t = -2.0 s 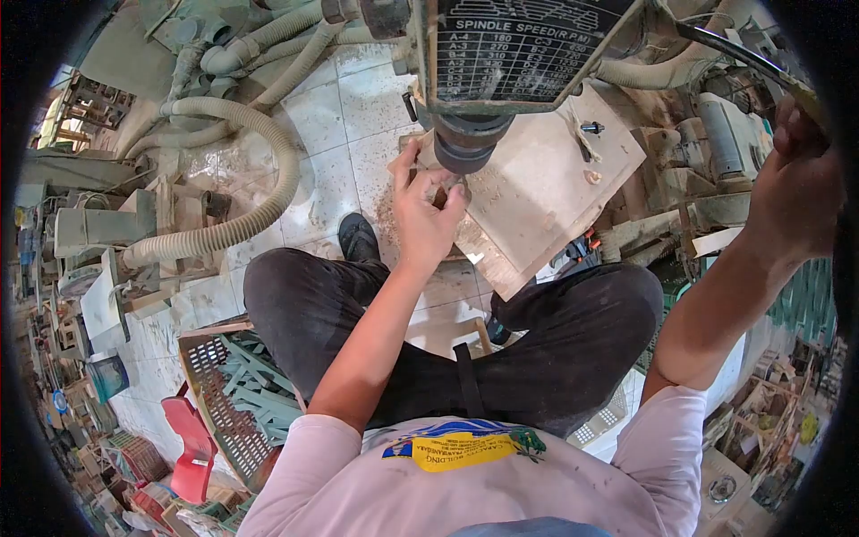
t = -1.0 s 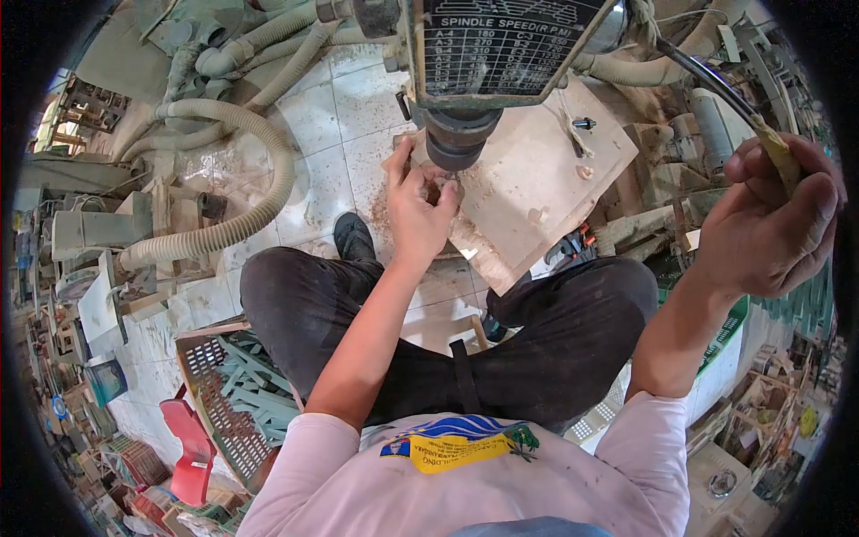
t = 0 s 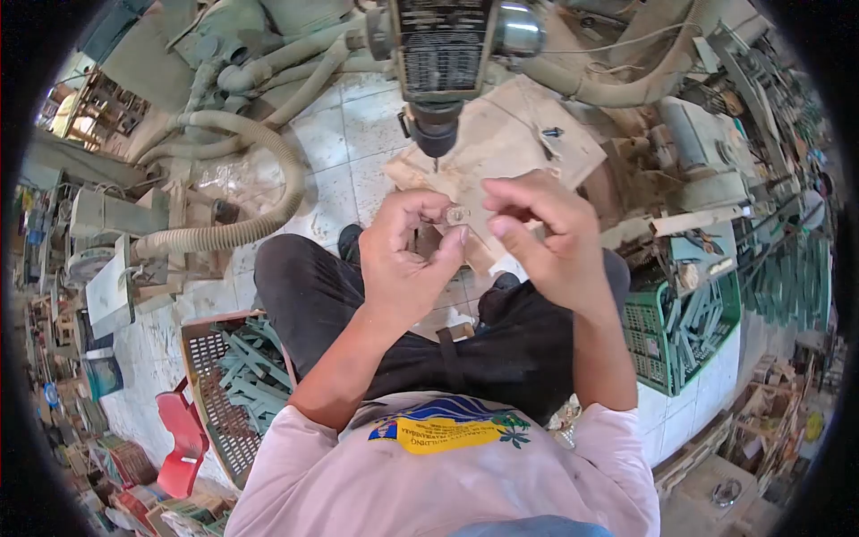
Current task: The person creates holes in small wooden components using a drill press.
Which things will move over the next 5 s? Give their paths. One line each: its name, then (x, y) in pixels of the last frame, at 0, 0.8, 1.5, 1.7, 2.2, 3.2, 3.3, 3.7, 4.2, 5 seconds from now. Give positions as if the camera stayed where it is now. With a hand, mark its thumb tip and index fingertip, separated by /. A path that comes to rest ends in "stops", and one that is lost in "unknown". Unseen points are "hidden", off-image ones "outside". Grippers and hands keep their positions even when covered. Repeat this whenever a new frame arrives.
small round wooden disc: (456, 215) hidden hidden hidden (495, 281) (494, 269) (495, 272) (499, 274) (498, 257) (492, 276)
left hand: (457, 230)/(446, 199) (557, 324)/(540, 312) (503, 317)/(498, 317) (495, 316)/(494, 313) (480, 279)/(495, 265) (482, 274)/(490, 253) (484, 274)/(490, 252) (495, 284)/(499, 265) (476, 255)/(489, 241) (481, 282)/(491, 265)
right hand: (501, 219)/(493, 185) (589, 288)/(603, 278) (609, 318)/(613, 320) (632, 273)/(631, 271) (558, 172)/(554, 164) (518, 282)/(519, 266) (515, 287)/(516, 271) (514, 284)/(519, 272) (509, 273)/(522, 241) (506, 284)/(511, 274)

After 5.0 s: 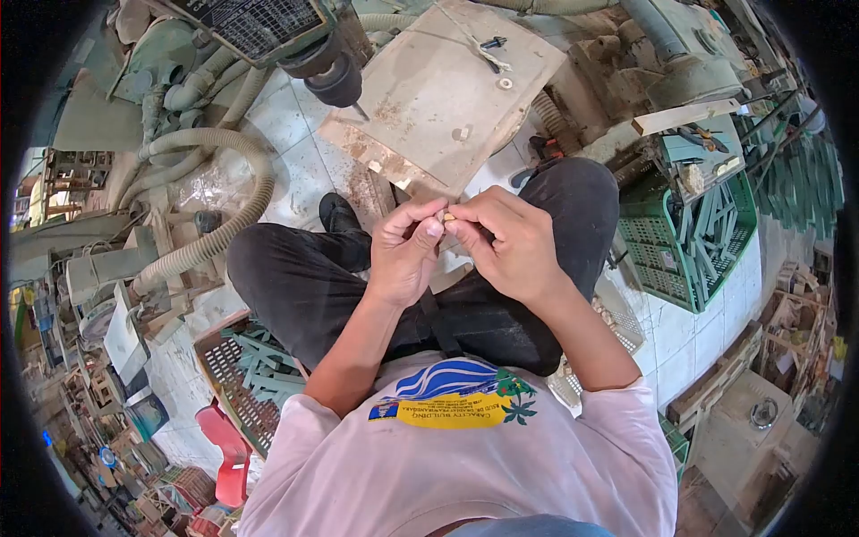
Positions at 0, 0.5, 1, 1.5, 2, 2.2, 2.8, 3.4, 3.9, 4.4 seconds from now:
small round wooden disc: (442, 217) (444, 195) (510, 209) (587, 266) (620, 284) (618, 284) (589, 263) (586, 254) (598, 272) (618, 294)
short pale wooden dowel: (450, 216) (440, 195) (517, 230) (597, 273) (624, 288) (623, 288) (636, 284) (616, 276) (611, 281) hidden
left hand: (430, 227)/(439, 205) (437, 198)/(445, 181) (500, 204)/(518, 186) (589, 264)/(593, 251) (619, 290)/(626, 272) (619, 291)/(622, 272) (592, 267)/(595, 248) (578, 255)/(590, 240) (595, 277)/(604, 259) (611, 291)/(609, 275)
right hand: (455, 224)/(456, 211) (507, 88)/(501, 75) (556, 226)/(544, 205) (603, 285)/(614, 274) (630, 302)/(645, 289) (627, 303)/(643, 291) (632, 288)/(642, 287) (615, 282)/(629, 274) (606, 291)/(620, 286) (626, 315)/(625, 305)

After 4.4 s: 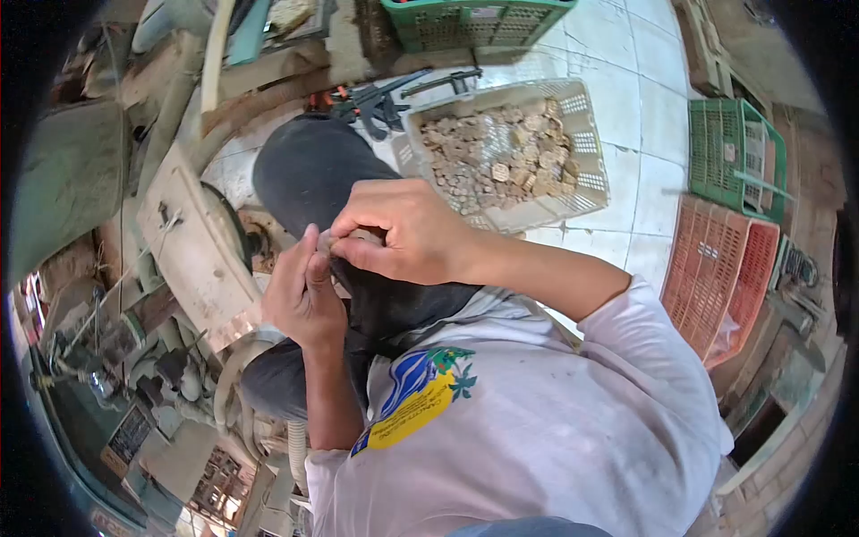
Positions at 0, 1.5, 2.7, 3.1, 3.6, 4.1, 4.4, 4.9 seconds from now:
left hand: (321, 249)/(314, 231) (325, 261)/(321, 252) unknown
right hand: (346, 251)/(343, 236) (442, 78)/(442, 84) (500, 157)/(501, 153) (433, 146)/(434, 144) (439, 130)/(431, 118) (439, 155)/(441, 148) (436, 138)/(431, 122) (445, 152)/(438, 136)

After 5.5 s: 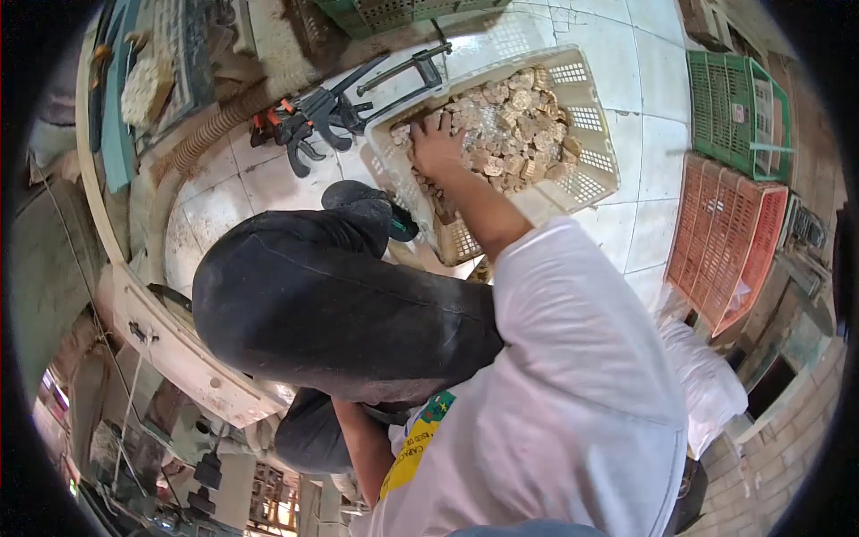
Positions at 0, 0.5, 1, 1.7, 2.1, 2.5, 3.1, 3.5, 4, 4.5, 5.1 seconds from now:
beige plastic basket of wooden pieces: (494, 148) (494, 148) (494, 148) (494, 148) (494, 148) (494, 148) (478, 171) (459, 177) (471, 148) (471, 155) (471, 155)
right hand: (411, 147)/(416, 123) (469, 159)/(458, 150) (441, 200)/(419, 171) (525, 174)/(510, 161) (440, 177)/(427, 163) (548, 115)/(566, 101) (597, 171)/(604, 165) (581, 165)/(595, 166) (587, 112)/(595, 114) (475, 147)/(470, 122) (448, 163)/(452, 148)

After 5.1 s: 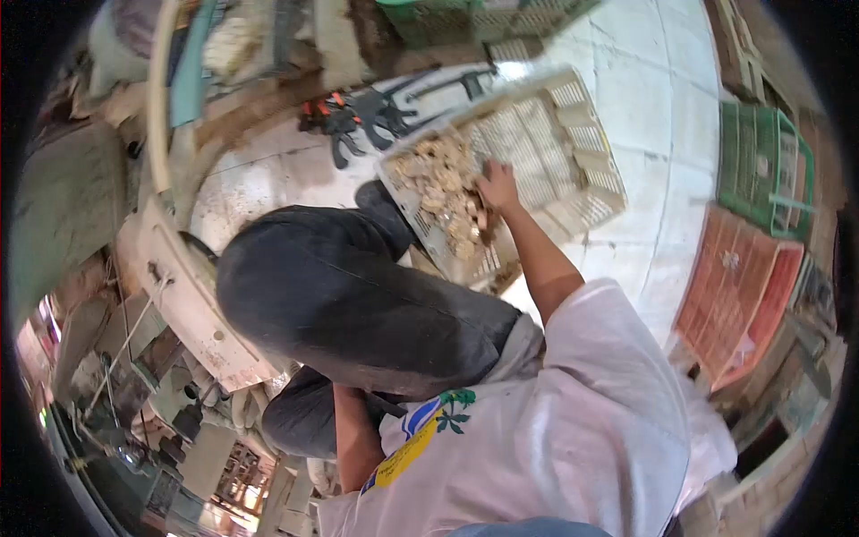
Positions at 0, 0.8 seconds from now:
right hand: (479, 178)/(486, 166) outside

